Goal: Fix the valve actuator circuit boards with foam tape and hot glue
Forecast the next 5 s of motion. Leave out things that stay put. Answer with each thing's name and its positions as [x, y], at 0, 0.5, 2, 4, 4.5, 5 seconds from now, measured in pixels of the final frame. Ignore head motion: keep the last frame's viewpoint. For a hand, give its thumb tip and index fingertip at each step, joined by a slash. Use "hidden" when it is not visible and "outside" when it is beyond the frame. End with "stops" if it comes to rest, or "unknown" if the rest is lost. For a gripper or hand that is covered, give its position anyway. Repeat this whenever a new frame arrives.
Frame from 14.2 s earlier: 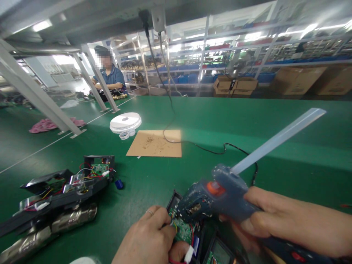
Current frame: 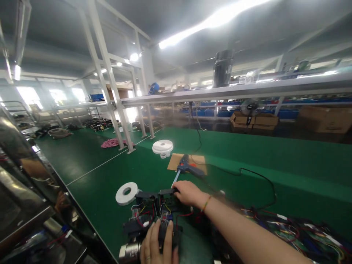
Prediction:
white foam tape roll: [127, 193] [127, 193] [127, 193] [124, 185] [109, 159] [143, 257]
black valve actuator with circuit board: [167, 224] [174, 229] [164, 225] stops
left hand: [170, 240]/[172, 225] [167, 249]/[174, 232] [157, 233]/[159, 212] [130, 181]/[126, 179] [115, 167]/[102, 160] outside/[137, 240]
right hand: [173, 195]/[174, 191] [194, 213]/[196, 208] [195, 235]/[195, 230] unknown

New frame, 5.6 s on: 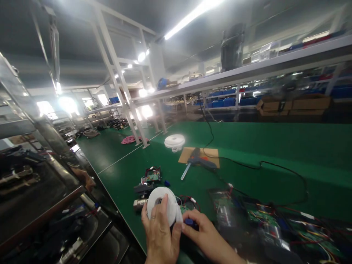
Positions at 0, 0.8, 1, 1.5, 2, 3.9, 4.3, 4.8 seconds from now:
white foam tape roll: [162, 205] [157, 207] [156, 210] [170, 205] [170, 204] [129, 185] stops
left hand: [174, 220]/[166, 198] [167, 215]/[163, 196] [166, 220]/[163, 200] [182, 217]/[182, 197] [181, 217]/[182, 196] [139, 182]/[135, 180] [133, 182]/[134, 179] [191, 234]/[182, 213]
right hand: [179, 224]/[182, 229] [185, 224]/[180, 220] [187, 223]/[182, 218] [197, 215]/[191, 214] [194, 214]/[189, 213] [191, 205]/[183, 201] [195, 212]/[189, 216] [194, 216]/[192, 220]

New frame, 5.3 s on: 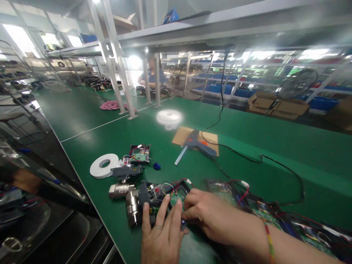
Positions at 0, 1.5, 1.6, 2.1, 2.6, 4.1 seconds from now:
black valve actuator with circuit board: [130, 169] [130, 169] [130, 169] [130, 169] [130, 169] [145, 159]
left hand: [188, 226]/[181, 206] [186, 225]/[185, 224] [186, 226]/[185, 224] [186, 225]/[187, 225] [186, 227]/[186, 224] [137, 165]/[146, 146]
right hand: [192, 221]/[186, 226] [197, 210]/[198, 217] [196, 211]/[197, 217] [189, 210]/[196, 213] [190, 210]/[196, 211] [160, 168]/[158, 162]

